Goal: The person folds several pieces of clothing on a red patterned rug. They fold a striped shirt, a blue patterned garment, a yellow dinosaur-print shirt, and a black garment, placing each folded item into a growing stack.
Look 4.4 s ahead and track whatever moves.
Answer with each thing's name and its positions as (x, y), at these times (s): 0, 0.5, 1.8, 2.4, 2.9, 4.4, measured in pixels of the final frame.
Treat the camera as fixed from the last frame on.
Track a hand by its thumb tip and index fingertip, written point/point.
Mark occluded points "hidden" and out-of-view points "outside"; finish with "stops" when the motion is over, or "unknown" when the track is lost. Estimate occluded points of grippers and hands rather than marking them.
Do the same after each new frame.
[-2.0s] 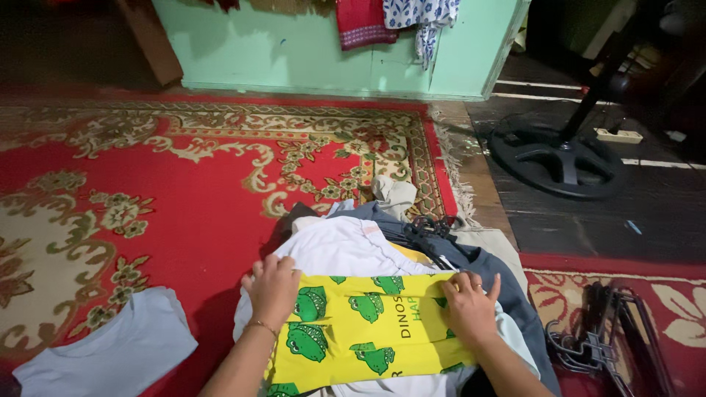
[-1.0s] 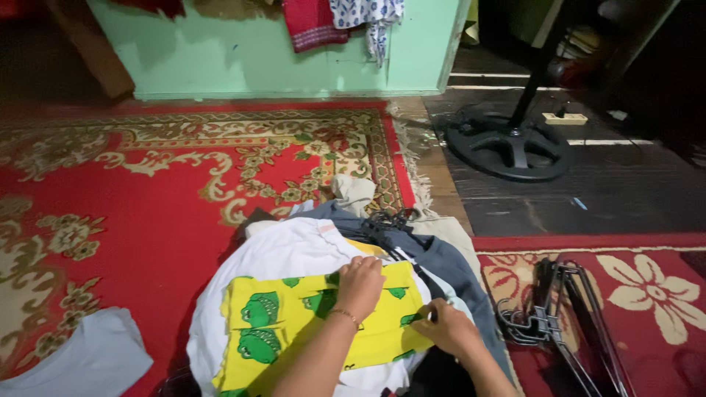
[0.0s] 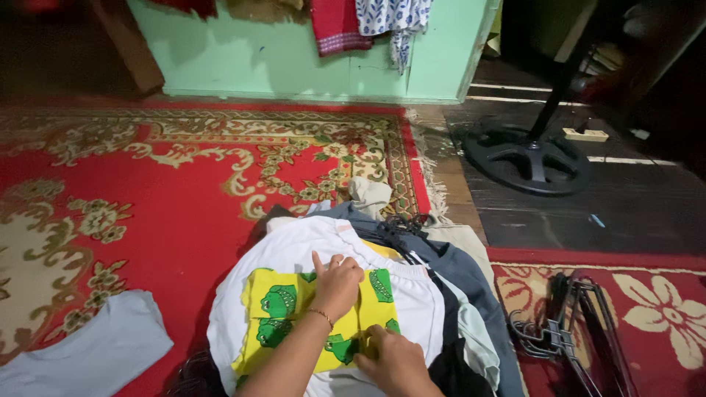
yellow dinosaur-print shirt: (320, 320) (315, 322) (289, 318) (293, 319) (293, 322) (308, 314)
left hand: (353, 279)/(360, 282) (359, 325)/(359, 308) (263, 305)/(258, 277) (293, 310)/(283, 283) (295, 312)/(283, 287) (264, 334)/(252, 315)
right hand: (361, 358)/(371, 341) (380, 327)/(382, 314) (307, 374)/(305, 346) (299, 307)/(313, 279) (299, 348)/(318, 314) (351, 305)/(379, 277)

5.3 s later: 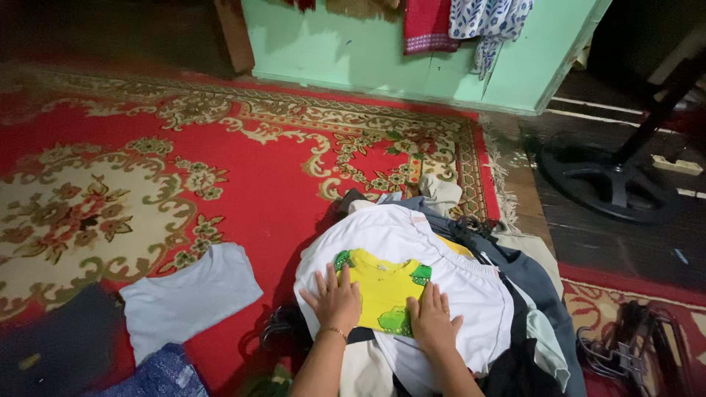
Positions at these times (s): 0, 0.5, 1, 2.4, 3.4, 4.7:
yellow dinosaur-print shirt: (382, 292) (375, 298) (376, 289) (362, 316) outside outside
left hand: (356, 286)/(343, 266) (343, 301)/(332, 302) (339, 302)/(332, 303) (336, 300)/(339, 300) outside (330, 358)/(327, 336)
right hand: (410, 300)/(431, 282) (411, 294)/(428, 277) (343, 260)/(349, 253) (405, 317)/(401, 311) (178, 371)/(174, 345) (368, 370)/(371, 346)

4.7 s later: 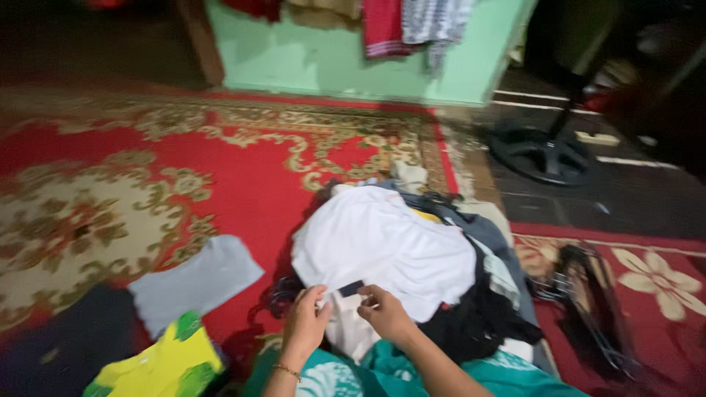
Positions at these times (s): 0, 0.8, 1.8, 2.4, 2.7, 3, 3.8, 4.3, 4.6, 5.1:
small black garment: (469, 328) (480, 319) (432, 328) (428, 334) (439, 334) (435, 330) (423, 319) (439, 329) (433, 329) (424, 329)
left hand: (329, 305)/(324, 289) (463, 318)/(456, 318) (432, 324)/(428, 316) (409, 302)/(424, 305) (417, 324)/(418, 321) (410, 305)/(422, 301) (393, 289)/(404, 283) (438, 318)/(431, 313) (397, 293)/(405, 286) (398, 284)/(408, 281)
right hand: (360, 311)/(360, 295) (478, 318)/(482, 308) (460, 306)/(449, 304) (463, 322)/(450, 314) (472, 317)/(463, 308) (467, 321)/(464, 312) (480, 317)/(475, 319) (472, 318)/(463, 314) (492, 312)/(483, 304) (466, 335)/(470, 316)

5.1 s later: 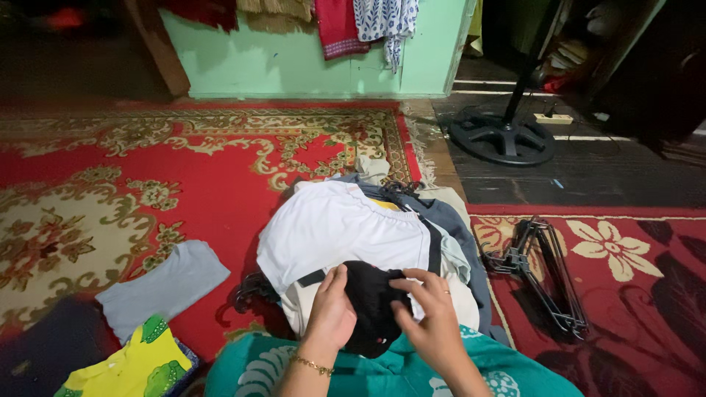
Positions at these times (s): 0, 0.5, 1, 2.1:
small black garment: (373, 305) (378, 300) (390, 304) (390, 285)
left hand: (342, 265)/(353, 262) (336, 270)/(330, 260) (341, 274)/(348, 272) (331, 283)/(336, 281)
right hand: (398, 303)/(400, 285) (419, 279)/(418, 279) (441, 271)/(440, 269) (447, 258)/(449, 254)

